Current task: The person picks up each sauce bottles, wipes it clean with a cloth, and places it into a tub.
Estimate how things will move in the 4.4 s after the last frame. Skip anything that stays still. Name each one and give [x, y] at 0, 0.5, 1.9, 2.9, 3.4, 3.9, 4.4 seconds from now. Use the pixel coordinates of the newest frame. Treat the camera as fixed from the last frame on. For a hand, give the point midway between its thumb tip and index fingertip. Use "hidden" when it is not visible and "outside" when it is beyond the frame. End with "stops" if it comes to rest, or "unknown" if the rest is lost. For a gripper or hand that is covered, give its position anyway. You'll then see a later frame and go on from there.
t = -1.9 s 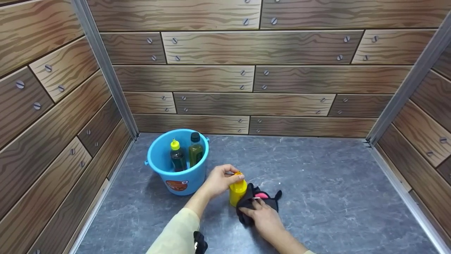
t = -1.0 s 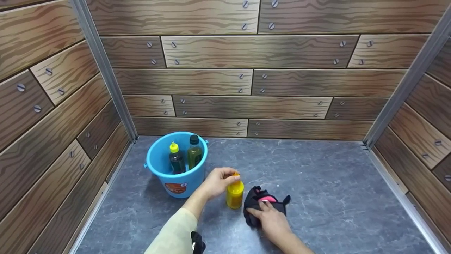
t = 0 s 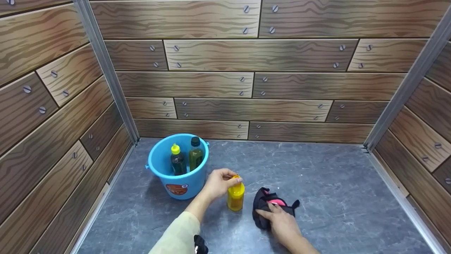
black and pink cloth: [272, 207] [267, 197] [246, 189] [245, 193] [245, 197] [247, 202] [251, 205]
right hand: [268, 215] [271, 205] [248, 198] [248, 202] [248, 206] [249, 209] [249, 212]

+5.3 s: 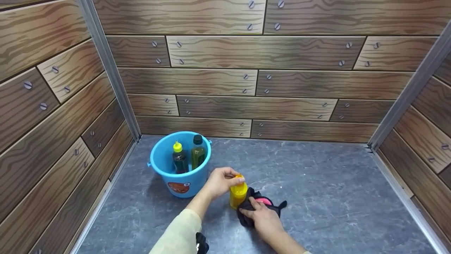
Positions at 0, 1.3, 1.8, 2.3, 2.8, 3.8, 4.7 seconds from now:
black and pink cloth: [258, 207] [265, 196] [263, 192] [259, 190] [253, 191] [253, 194] [260, 204]
right hand: [252, 216] [268, 199] [266, 197] [262, 199] [257, 199] [256, 201] [260, 212]

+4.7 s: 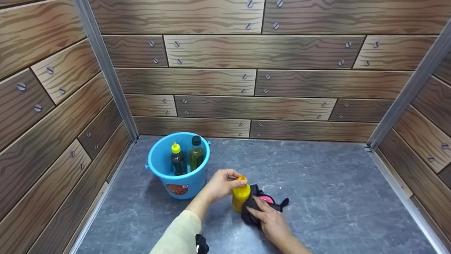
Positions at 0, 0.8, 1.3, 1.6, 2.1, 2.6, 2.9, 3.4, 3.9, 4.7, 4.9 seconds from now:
black and pink cloth: [260, 205] [261, 207] [261, 206] [262, 206] [263, 205] [269, 198] [270, 192] [265, 185] [261, 184] [255, 186] [255, 186]
right hand: [259, 213] [259, 214] [258, 215] [258, 215] [261, 211] [272, 201] [274, 196] [268, 191] [264, 191] [259, 192] [259, 193]

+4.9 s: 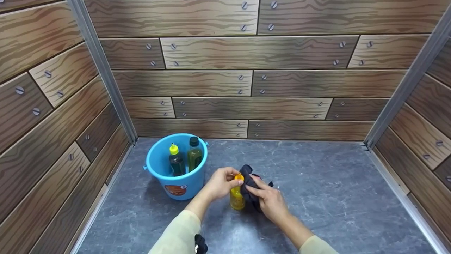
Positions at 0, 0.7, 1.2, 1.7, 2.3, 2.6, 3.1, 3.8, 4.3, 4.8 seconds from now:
black and pink cloth: [253, 186] [252, 191] [257, 197] [259, 198] [263, 200] [269, 202] [273, 203] stops
left hand: [248, 181] [248, 181] [248, 181] [248, 181] [249, 181] [249, 180] [249, 180] [248, 182] [245, 181] [244, 171]
right hand: [257, 192] [257, 193] [258, 195] [258, 200] [259, 207] [265, 209] stops

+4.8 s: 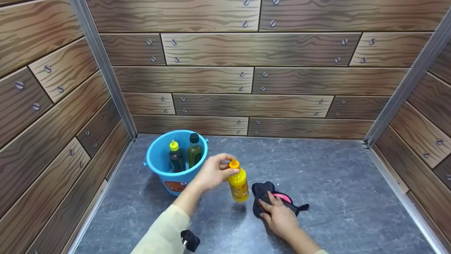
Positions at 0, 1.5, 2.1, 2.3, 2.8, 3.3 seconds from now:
yellow sauce bottle with orange cap: [237, 183] [178, 150] [179, 157] [179, 159] [180, 162] [181, 164]
left hand: [244, 168] [181, 135] [187, 147] [187, 148] [189, 154] [190, 158]

